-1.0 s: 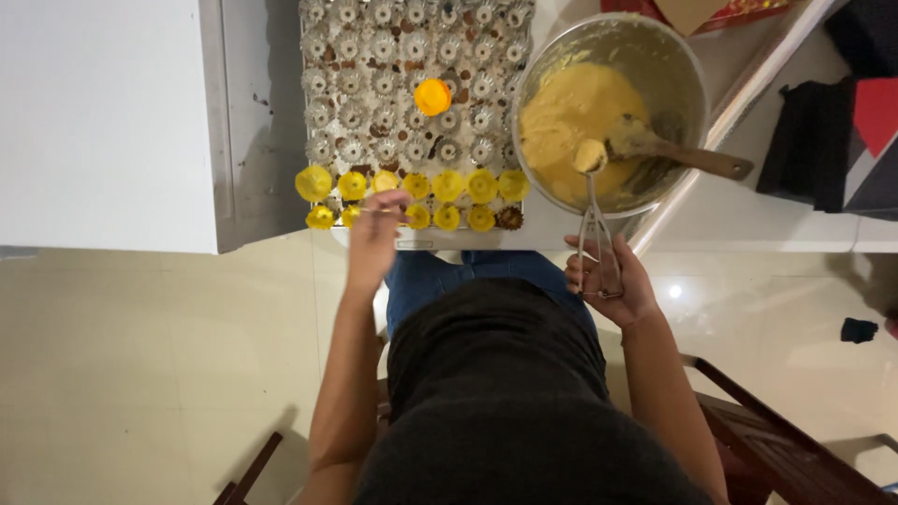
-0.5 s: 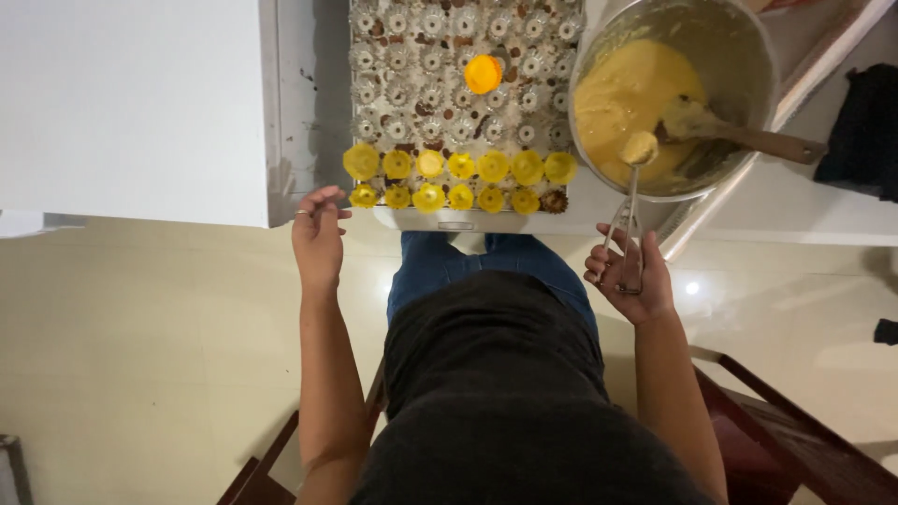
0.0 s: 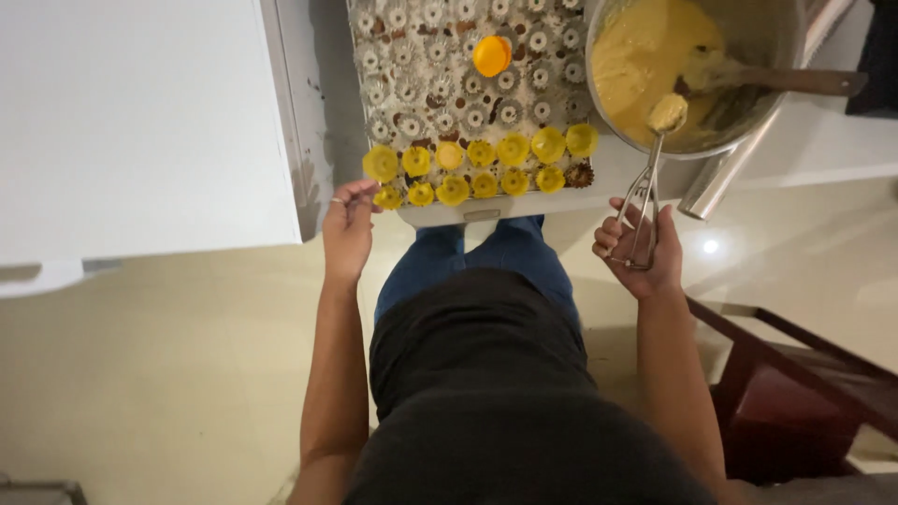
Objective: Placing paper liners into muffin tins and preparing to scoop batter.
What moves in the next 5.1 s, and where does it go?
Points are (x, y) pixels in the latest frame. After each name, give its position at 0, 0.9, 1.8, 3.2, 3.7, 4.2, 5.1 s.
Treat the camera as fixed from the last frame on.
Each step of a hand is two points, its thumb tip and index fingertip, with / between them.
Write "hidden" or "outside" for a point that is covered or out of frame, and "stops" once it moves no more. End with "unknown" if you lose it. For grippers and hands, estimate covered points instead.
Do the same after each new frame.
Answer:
metal batter scoop: (650, 180) (570, 219) (563, 217) (566, 218) (566, 228) (584, 237) (710, 71)
left hand: (364, 199)/(370, 187) (390, 181)/(399, 170) (389, 180)/(400, 169) (389, 174)/(398, 164) (380, 174)/(389, 163) (351, 167)/(361, 155) (363, 200)/(367, 186)
right hand: (669, 205)/(615, 206) (570, 250)/(564, 251) (561, 245)/(573, 254) (571, 245)/(557, 262) (575, 245)/(547, 260) (597, 253)/(553, 275) (726, 86)/(736, 82)

